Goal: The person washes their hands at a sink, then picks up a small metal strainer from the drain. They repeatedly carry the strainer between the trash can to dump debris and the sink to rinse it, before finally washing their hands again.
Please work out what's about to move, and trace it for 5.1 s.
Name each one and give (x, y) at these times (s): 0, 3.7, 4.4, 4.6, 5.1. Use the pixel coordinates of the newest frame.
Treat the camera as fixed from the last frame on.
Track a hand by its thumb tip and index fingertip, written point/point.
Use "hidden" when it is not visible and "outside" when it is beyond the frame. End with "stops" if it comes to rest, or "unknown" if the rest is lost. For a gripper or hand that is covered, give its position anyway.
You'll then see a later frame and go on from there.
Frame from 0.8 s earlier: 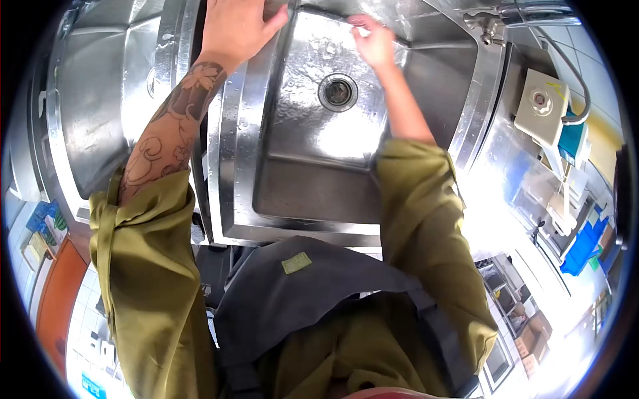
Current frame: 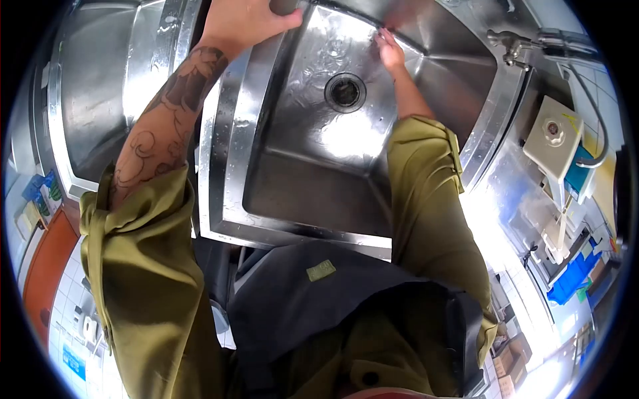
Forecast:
small round metal sink strainer: (344, 92) (344, 92) (347, 94) (346, 93) (366, 106)
left hand: (295, 10)/outside (327, 105)/(334, 96) (328, 100)/(335, 97) (328, 99)/(335, 93) (290, 135)/(286, 110)
right hand: (372, 40)/(374, 31) (506, 42)/(516, 44) (351, 109)/(347, 108) (350, 108)/(348, 106) (367, 128)/(368, 123)

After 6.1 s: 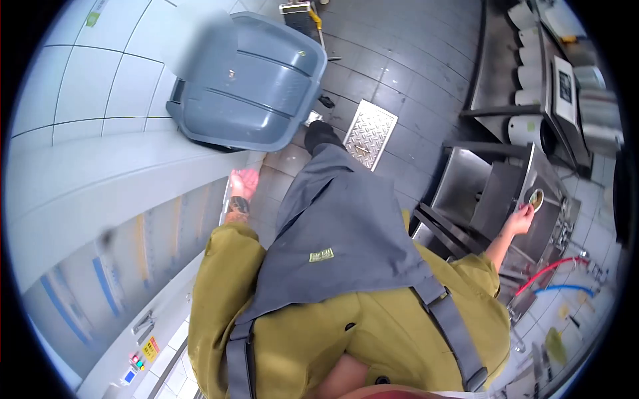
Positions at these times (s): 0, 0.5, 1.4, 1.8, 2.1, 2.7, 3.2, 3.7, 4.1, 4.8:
small round metal sink strainer: (536, 199) (377, 16) (293, 57) (277, 58) (327, 113) (466, 324) (455, 299) stops
gray plastic trash can lid: (250, 82) (224, 63) (187, 66) (163, 63) (189, 47) (228, 65) stops
left hand: (233, 169)/(245, 168) (168, 146)/(191, 135) (114, 158)/(121, 143) (115, 136)/(121, 125) (150, 141)/(161, 135) (303, 201)/(288, 204) (393, 232)/(377, 231) (415, 179)/(412, 187) (398, 160)/(383, 157) (438, 187)/(430, 188)
right hand: (527, 206)/(530, 205) (387, 20)/(384, 18) (287, 64)/(285, 62) (276, 68)/(274, 67) (343, 144)/(335, 130) (465, 326)/(461, 326) (482, 326)/(481, 329) (495, 339)/(501, 350) (501, 339)/(498, 346) (495, 346)/(493, 349)

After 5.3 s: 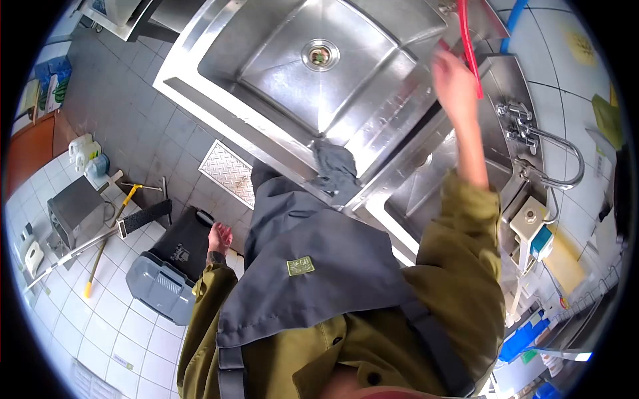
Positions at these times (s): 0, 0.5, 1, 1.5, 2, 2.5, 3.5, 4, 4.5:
small round metal sink strainer: (319, 55) (319, 55) (317, 52) (244, 73) (116, 151) (152, 292) (268, 67) (313, 54) (316, 49)
gray plastic trash can lid: (162, 287) (162, 287) (162, 287) (162, 287) (159, 287) (144, 324) (142, 291) hidden hidden
left hand: (218, 221)/(222, 223) (168, 238)/(171, 238) (206, 278)/(211, 278) (203, 310)/(214, 305) (202, 310)/(205, 296) (176, 361)/(182, 351) (164, 257)/(170, 256) (152, 171)/(156, 170) (202, 35)/(210, 38)
right hand: (440, 64)/(440, 53) (310, 75)/(318, 70) (306, 66)/(319, 65) (339, 40)/(346, 40) (132, 167)/(129, 158) (154, 286)/(155, 287) (276, 89)/(276, 80) (312, 65)/(315, 62) (368, 1)/(375, 1)

